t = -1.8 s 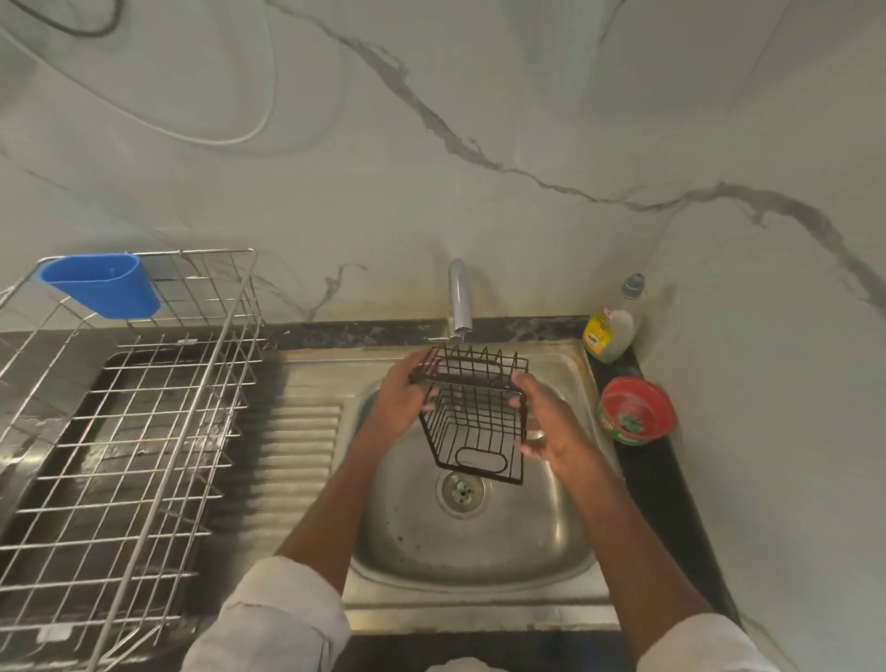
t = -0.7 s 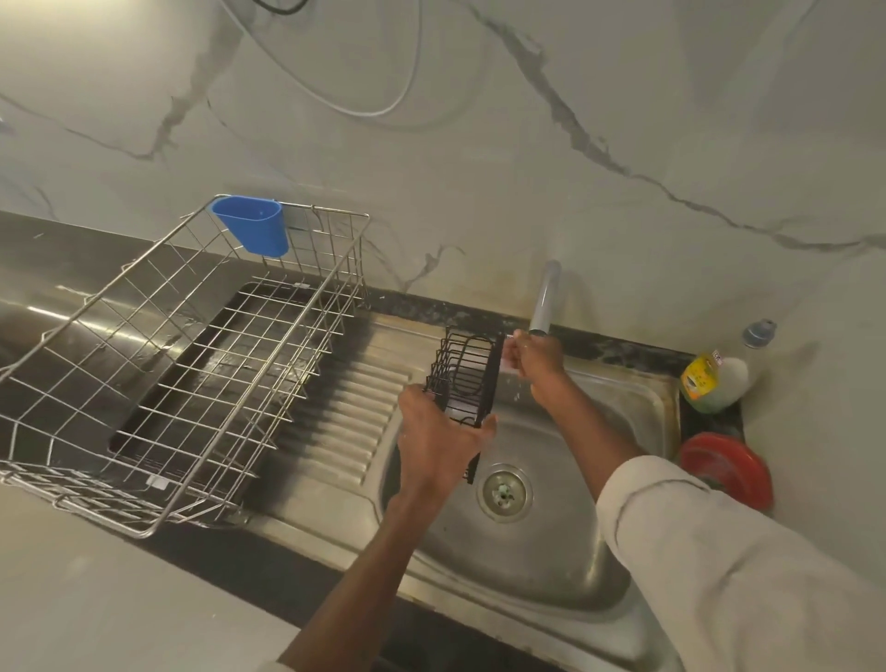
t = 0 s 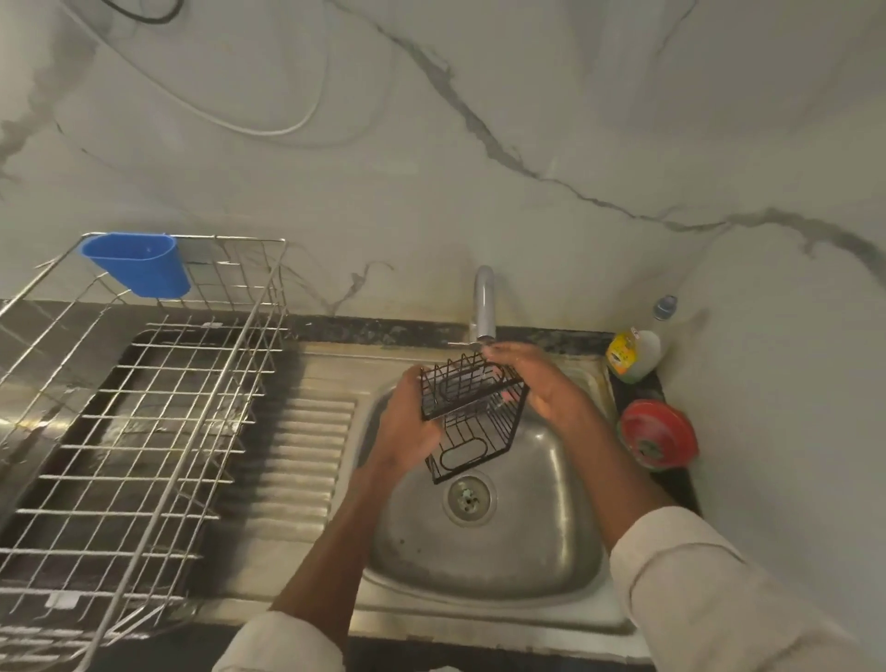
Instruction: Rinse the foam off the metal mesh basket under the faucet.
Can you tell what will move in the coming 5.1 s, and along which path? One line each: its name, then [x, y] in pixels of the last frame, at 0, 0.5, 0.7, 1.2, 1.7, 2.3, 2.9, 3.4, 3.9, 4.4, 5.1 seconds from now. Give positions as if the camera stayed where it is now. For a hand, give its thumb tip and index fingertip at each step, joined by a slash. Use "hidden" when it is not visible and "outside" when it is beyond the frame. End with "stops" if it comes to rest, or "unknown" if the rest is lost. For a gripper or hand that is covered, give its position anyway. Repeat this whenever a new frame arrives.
black wire mesh basket: [472, 412] [513, 416] [526, 423] [495, 427] [476, 461] [477, 455] [519, 424] [469, 414] [432, 412] [472, 443] [456, 445]
left hand: [445, 409]/[439, 377] [476, 365]/[493, 348] [499, 368]/[517, 358] [468, 372]/[482, 360] [415, 426]/[431, 427] [422, 407]/[448, 425] [482, 349]/[500, 380] [441, 380]/[448, 394] [403, 399]/[405, 398] [450, 439]/[449, 411] [422, 420]/[434, 436]
right hand: [483, 349]/[480, 352] [546, 386]/[555, 376] [553, 413]/[560, 406] [522, 422]/[522, 435] [514, 475]/[507, 452] [492, 437]/[515, 404] [528, 456]/[577, 390] [504, 435]/[508, 360] [480, 418]/[470, 360] [524, 403]/[509, 436] [499, 446]/[506, 408]

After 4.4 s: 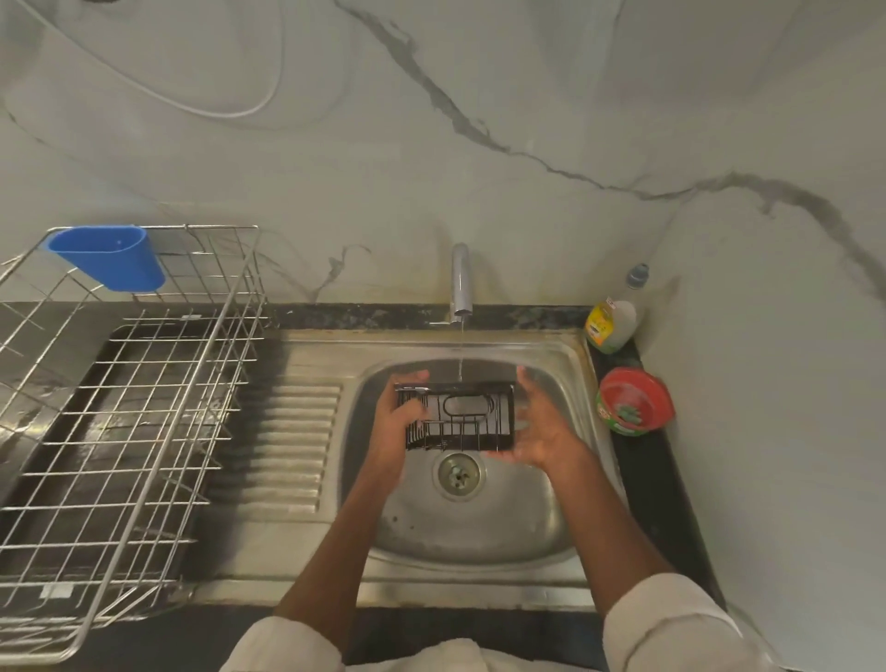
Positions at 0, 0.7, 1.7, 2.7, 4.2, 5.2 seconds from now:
black wire mesh basket: [455, 416] [440, 419] [474, 387] [457, 384] [430, 391] [518, 389]
left hand: [433, 412]/[432, 386] [405, 395]/[418, 412] [435, 373]/[438, 356] [393, 378]/[406, 368] [347, 384]/[392, 402] [435, 359]/[464, 383]
right hand: [504, 374]/[492, 408] [481, 417]/[488, 381] [502, 420]/[509, 353] [458, 409]/[472, 358] [464, 339]/[469, 339] [548, 412]/[591, 358]

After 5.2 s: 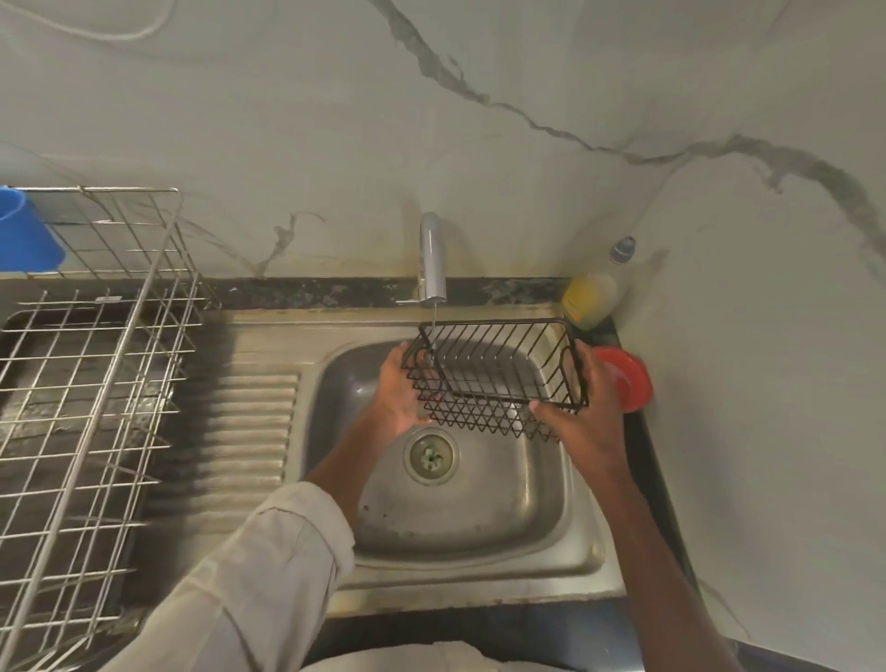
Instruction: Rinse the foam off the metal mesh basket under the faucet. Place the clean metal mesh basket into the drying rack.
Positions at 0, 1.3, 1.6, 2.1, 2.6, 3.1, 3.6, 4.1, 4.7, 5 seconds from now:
black wire mesh basket: [496, 377] [403, 374] [457, 393] [454, 433] [444, 391] [434, 428] [438, 422] [412, 431] [285, 404] [103, 276]
chrome faucet handle: [408, 302] [408, 302] [408, 302] [407, 298] [423, 288] stops
left hand: [404, 345]/[436, 368] [369, 477]/[379, 473] [364, 325]/[381, 327] [384, 289]/[400, 296] [351, 367]/[374, 370] [368, 407]/[375, 414] [359, 418]/[358, 391] [321, 452]/[327, 426] [198, 535]/[202, 507] outside
right hand: [529, 405]/[576, 344] [436, 375]/[423, 334] [481, 401]/[481, 371] [484, 429]/[506, 412] [542, 392]/[539, 394] [525, 420]/[517, 418] [525, 424]/[519, 428] [484, 451]/[531, 413] [336, 438]/[335, 390] [175, 330]/[153, 290]

